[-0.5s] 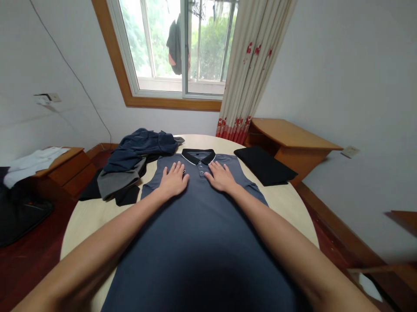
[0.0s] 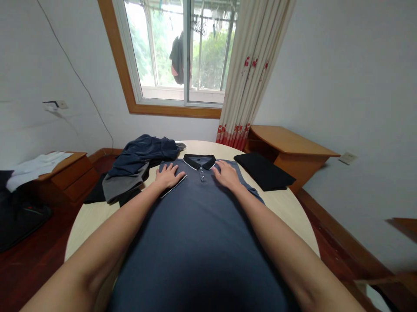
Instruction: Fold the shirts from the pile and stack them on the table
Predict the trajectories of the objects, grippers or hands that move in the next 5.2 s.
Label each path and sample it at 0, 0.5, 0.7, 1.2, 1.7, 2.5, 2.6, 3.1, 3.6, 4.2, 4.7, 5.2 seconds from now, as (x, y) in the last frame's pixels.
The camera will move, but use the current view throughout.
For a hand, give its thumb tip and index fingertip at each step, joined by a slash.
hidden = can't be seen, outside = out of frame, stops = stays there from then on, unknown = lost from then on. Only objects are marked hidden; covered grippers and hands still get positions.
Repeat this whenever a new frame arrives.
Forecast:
blue-gray polo shirt with black collar: (202, 214) (202, 213) (202, 211) (202, 207) (201, 210) (202, 207) (202, 206) (202, 205) (200, 207) (203, 223) (204, 222) (205, 227)
left hand: (184, 172)/(178, 166) (184, 169)/(180, 163) (186, 167)/(183, 161) (185, 162)/(182, 157) (181, 170)/(176, 164) (183, 165)/(179, 159) (182, 163)/(177, 158) (193, 174)/(190, 167) (171, 204)/(170, 192) (163, 231)/(161, 213) (148, 242)/(139, 238) (155, 265)/(164, 235)
right hand: (213, 167)/(215, 162) (219, 170)/(222, 164) (216, 170)/(220, 164) (219, 167)/(225, 164) (223, 173)/(228, 170) (218, 166)/(223, 162) (220, 165)/(225, 160) (210, 169)/(213, 163) (218, 194)/(221, 185) unknown

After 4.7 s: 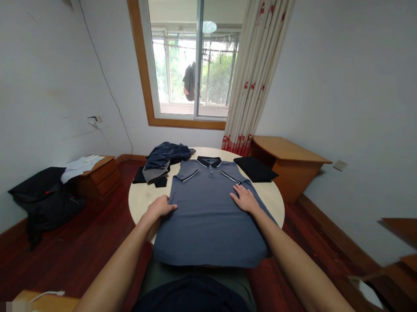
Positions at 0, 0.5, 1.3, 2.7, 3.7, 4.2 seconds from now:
blue-gray polo shirt with black collar: (210, 198) (211, 198) (218, 202) (219, 201) (213, 197) (216, 191)
left hand: (176, 205)/(169, 203) (184, 207)/(186, 198) (192, 172)/(191, 175) (203, 168)/(200, 164) (202, 166)/(198, 162) (210, 229)/(215, 211)
right hand: (231, 193)/(234, 187) (231, 193)/(234, 187) (221, 198)/(220, 197) (217, 197)/(217, 192) (219, 193)/(218, 186) (219, 194)/(219, 186)

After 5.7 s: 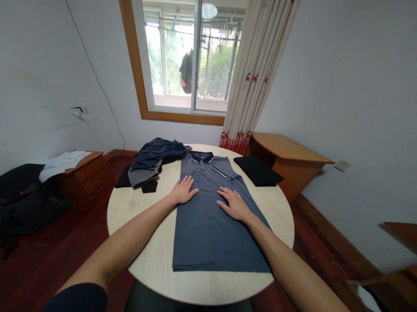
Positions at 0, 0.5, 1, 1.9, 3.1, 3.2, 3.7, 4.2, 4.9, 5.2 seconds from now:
blue-gray polo shirt with black collar: (212, 198) (212, 200) (210, 201) (204, 201) (202, 202) (202, 202) (204, 200) stops
left hand: (199, 189)/(194, 179) (210, 211)/(205, 192) (201, 224)/(203, 194) (230, 251)/(224, 236) (218, 240)/(222, 238) (213, 225)/(218, 217) (205, 229)/(210, 200) (215, 226)/(216, 204) (216, 218)/(214, 199) (211, 210)/(211, 195)
right hand: (217, 201)/(217, 192) (243, 197)/(251, 190) (244, 207)/(250, 206) (230, 176)/(230, 173) (208, 178)/(212, 171) (208, 180)/(212, 173) (211, 186)/(214, 177) unknown

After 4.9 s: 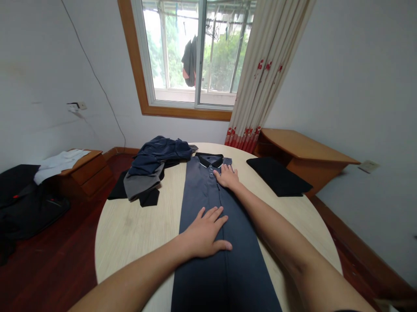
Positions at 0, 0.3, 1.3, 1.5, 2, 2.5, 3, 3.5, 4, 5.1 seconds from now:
blue-gray polo shirt with black collar: (213, 212) (214, 215) (218, 215) (217, 211) (220, 214) (220, 217) (224, 226) (223, 227) (218, 208) (225, 208)
left hand: (236, 250)/(229, 218) (229, 237)/(226, 213) (214, 225)/(209, 201) (215, 226)/(210, 199) (211, 215)/(207, 198) (184, 232)/(196, 225) (192, 272)/(197, 276) (186, 261)/(195, 270) (206, 188)/(202, 178) (200, 276)/(200, 280)
right hand: (214, 170)/(222, 164) (210, 189)/(215, 180) (222, 168)/(226, 164) (218, 166)/(226, 161) (228, 182)/(228, 174) (258, 230)/(244, 219) (271, 270)/(265, 273) (268, 251)/(254, 243) (231, 189)/(233, 181) (262, 291)/(254, 283)

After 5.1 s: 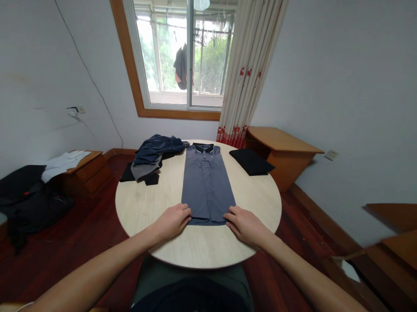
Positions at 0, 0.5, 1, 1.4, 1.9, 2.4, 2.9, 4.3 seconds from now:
left hand: (190, 217)/(190, 220) (205, 224)/(200, 218) (201, 215)/(203, 216) (195, 212)/(198, 212) (181, 215)/(184, 215) (179, 216)/(185, 215) (181, 221)/(184, 220) (199, 214)/(201, 198)
right hand: (227, 221)/(224, 220) (223, 224)/(225, 222) (212, 218)/(214, 217) (222, 216)/(218, 213) (239, 219)/(233, 216) (243, 219)/(237, 213) (240, 222)/(235, 220) (215, 204)/(215, 191)

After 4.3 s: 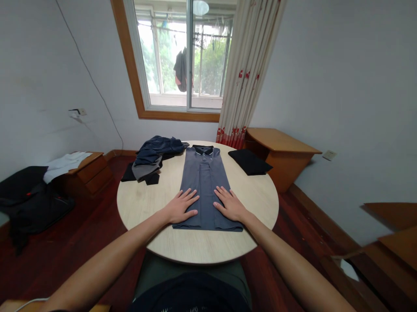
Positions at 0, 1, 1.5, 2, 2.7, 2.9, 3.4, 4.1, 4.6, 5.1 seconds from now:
blue-gray polo shirt with black collar: (205, 181) (207, 200) (207, 200) (204, 187) (203, 190) (203, 191) (203, 197) stops
left hand: (198, 213)/(200, 198) (180, 213)/(191, 210) (179, 219)/(192, 219) unknown
right hand: (213, 204)/(213, 191) (234, 207)/(225, 204) (235, 220)/(227, 217) (221, 178)/(224, 180) (228, 202)/(229, 191) (231, 206)/(234, 202) (219, 177)/(222, 174) (216, 172)/(218, 169) (217, 170)/(219, 164) (204, 179)/(203, 171)

